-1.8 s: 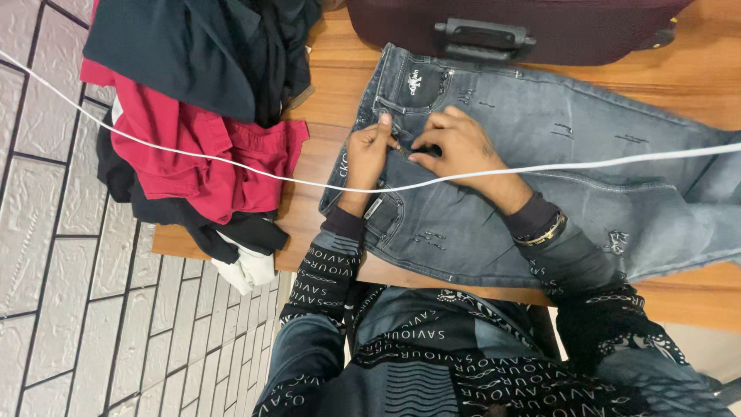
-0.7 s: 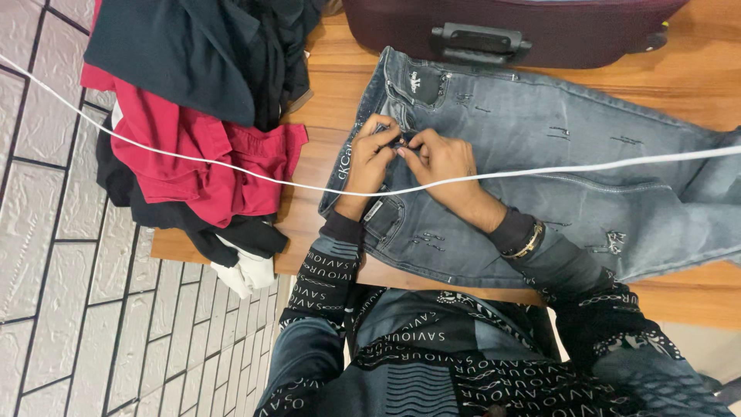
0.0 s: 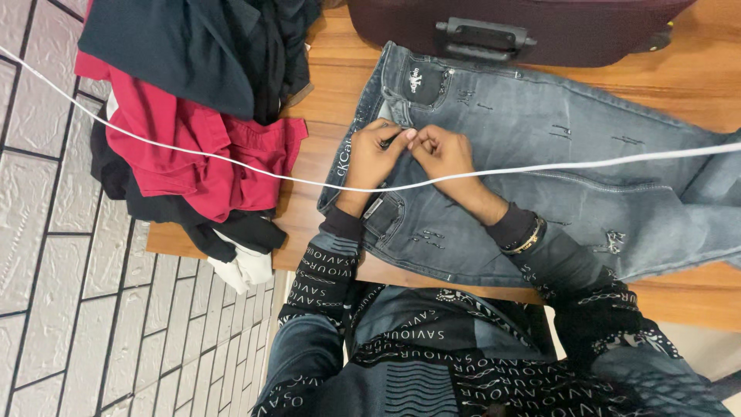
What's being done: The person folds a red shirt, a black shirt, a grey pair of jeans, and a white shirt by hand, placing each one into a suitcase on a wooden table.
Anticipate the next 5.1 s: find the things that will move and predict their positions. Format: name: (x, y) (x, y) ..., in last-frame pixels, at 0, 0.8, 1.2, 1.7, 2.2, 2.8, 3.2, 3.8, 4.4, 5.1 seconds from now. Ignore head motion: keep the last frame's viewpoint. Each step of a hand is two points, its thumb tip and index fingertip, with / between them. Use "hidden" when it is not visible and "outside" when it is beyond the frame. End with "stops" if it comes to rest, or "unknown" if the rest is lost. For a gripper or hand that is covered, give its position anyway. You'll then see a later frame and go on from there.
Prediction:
grey jeans: (538, 180) (536, 175) (535, 176) (534, 178) (538, 176) (549, 174) (549, 174) (558, 180) (573, 191) (547, 173)
left hand: (411, 135)/(407, 128) (389, 115)/(382, 114) (386, 117)/(380, 116) (390, 119)/(383, 115) (391, 124)/(381, 119) (374, 174)/(344, 170) (344, 213)/(316, 219) (343, 193)/(327, 191) (468, 176)/(400, 111) (380, 96)/(355, 58)
right hand: (412, 143)/(417, 146) (435, 143)/(436, 152) (431, 154)/(440, 156) (421, 157)/(438, 153) (427, 141)/(450, 129) (448, 119)/(460, 111) (454, 96)/(468, 93) (433, 106)/(458, 85) (444, 151)/(460, 123) (440, 229)/(477, 104)

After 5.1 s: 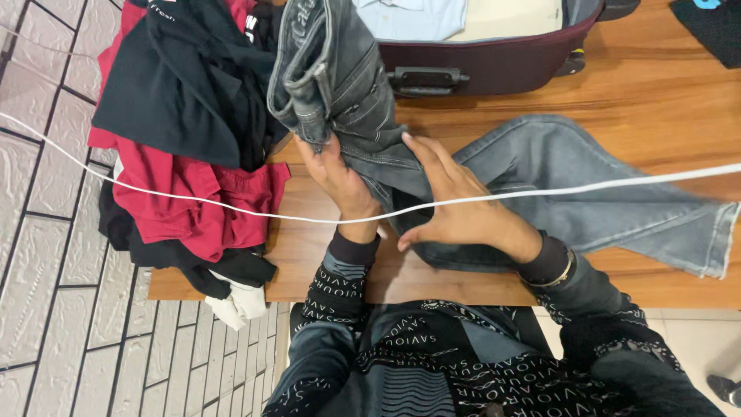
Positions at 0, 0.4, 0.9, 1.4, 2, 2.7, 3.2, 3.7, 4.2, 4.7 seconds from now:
grey jeans: (475, 180) (486, 180) (487, 183) (335, 144) (181, 146) (212, 133) stops
pale blue-white collared shirt: (415, 19) (415, 19) (415, 19) (415, 19) (415, 19) (415, 19) (415, 19) (343, 9) outside outside
left hand: (332, 136)/(309, 110) (363, 119)/(333, 83) (426, 216)/(353, 168) (407, 227)/(396, 200) (188, 201)/(112, 200) (378, 163)/(361, 134) (412, 147)/(409, 127) (409, 149)/(407, 128) (368, 65)/(367, 39) (350, 2)/outside
right hand: (401, 241)/(409, 132) (412, 194)/(426, 149) (427, 175)/(423, 147) (306, 69)/(286, 53) (243, 62)/(270, 37) (367, 54)/(366, 52) (448, 58)/(427, 46) (434, 44)/(426, 32) (433, 42)/(427, 20) outside

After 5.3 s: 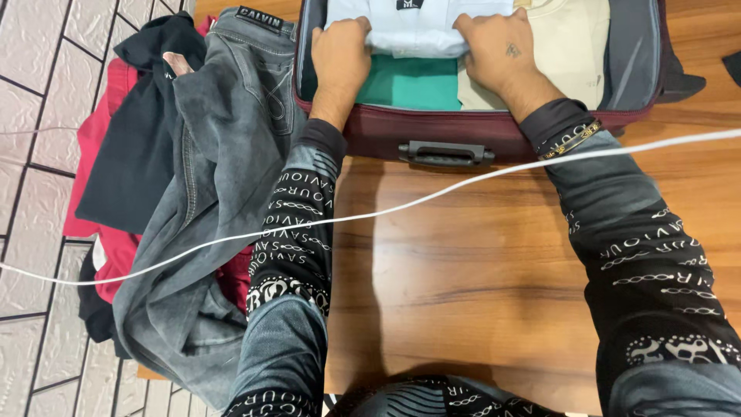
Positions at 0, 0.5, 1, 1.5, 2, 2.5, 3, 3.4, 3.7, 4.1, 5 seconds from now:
pale blue-white collared shirt: (417, 21) (425, 86) outside (416, 374) (413, 362) (412, 346) (401, 329) (401, 319) (408, 322) (402, 330) (399, 329)
left hand: (363, 50)/(365, 38) (340, 33)/(325, 33) unknown

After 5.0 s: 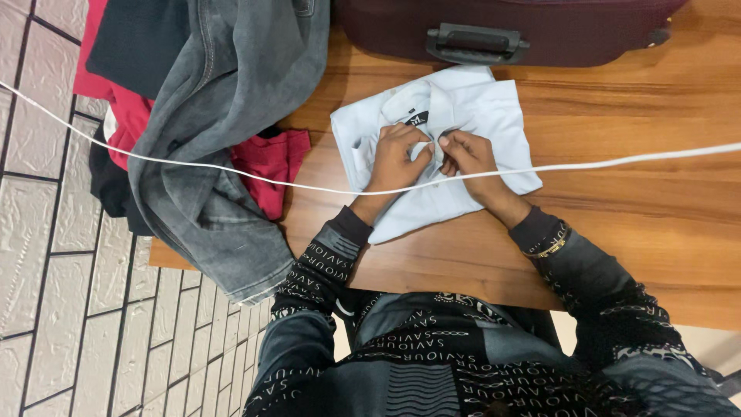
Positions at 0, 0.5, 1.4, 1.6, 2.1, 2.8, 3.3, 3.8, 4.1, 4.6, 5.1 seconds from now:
left hand: (431, 147)/(427, 147) (433, 150)/(427, 146) (431, 142)/(426, 139) (432, 144)/(428, 141) (433, 147)/(431, 141) (432, 147)/(429, 143) (435, 150)/(431, 143) (432, 144)/(430, 140) (432, 148)/(430, 142) (411, 148)/(418, 134) (445, 180)/(435, 168)
right hand: (442, 143)/(441, 157) (443, 142)/(446, 153) (437, 148)/(444, 149) (438, 146)/(445, 147) (440, 146)/(443, 145) (439, 148)/(437, 147) (441, 148)/(444, 147) (441, 144)/(441, 144) (440, 146)/(441, 146) (454, 141)/(449, 135) (468, 130)/(462, 126)

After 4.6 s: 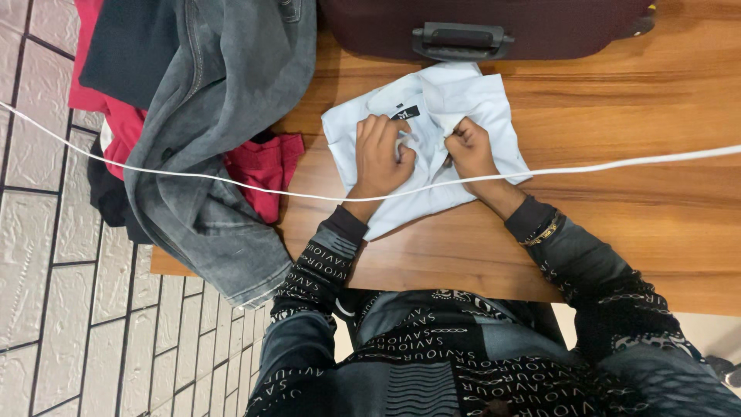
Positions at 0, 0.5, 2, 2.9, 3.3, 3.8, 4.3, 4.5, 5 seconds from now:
pale blue-white collared shirt: (426, 146) (430, 143) (435, 161) (435, 162) (434, 162) (436, 157) (436, 146) stops
left hand: (402, 148)/(408, 134) (437, 179)/(426, 167) (409, 134)/(408, 130) (407, 128)/(407, 129) (398, 133)/(404, 130) (421, 158)/(420, 147) (431, 162)/(419, 160) (432, 160)/(422, 157) (421, 153)/(419, 149)
right hand: (446, 139)/(440, 134) (458, 128)/(453, 124) (414, 119)/(417, 124) (421, 129)/(425, 137) (430, 120)/(436, 130) (433, 104)/(440, 109) (423, 157)/(435, 149) (428, 153)/(433, 151) (434, 142)/(436, 150)

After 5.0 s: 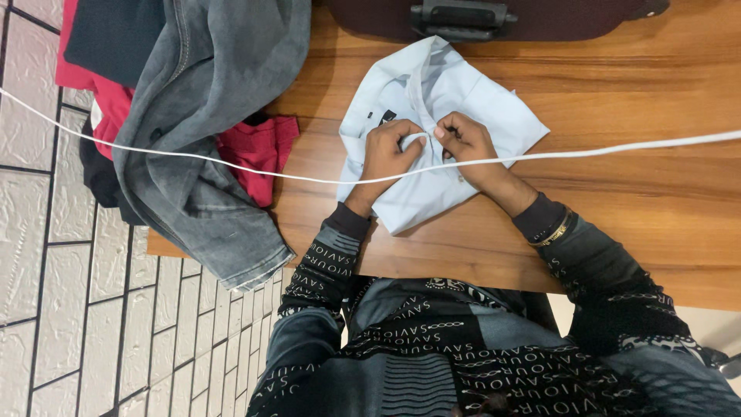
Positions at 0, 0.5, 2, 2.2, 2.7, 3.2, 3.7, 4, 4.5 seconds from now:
pale blue-white collared shirt: (434, 132) (432, 133) (443, 144) (443, 143) (443, 145) (438, 145) (440, 142) (434, 144) (442, 135)
left hand: (421, 140)/(419, 137) (408, 145)/(420, 137) (427, 125)/(430, 127) (428, 138)/(430, 125) (435, 132)/(433, 126) (431, 139)/(425, 134) (419, 140)/(428, 135) (416, 151)/(434, 142) (433, 151)/(439, 143)
right hand: (435, 130)/(438, 137) (439, 121)/(440, 128) (426, 151)/(443, 145) (435, 139)/(443, 138) (424, 151)/(439, 139) (439, 127)/(443, 133) (460, 109)/(458, 115) (447, 115)/(450, 121) (468, 104)/(471, 108)

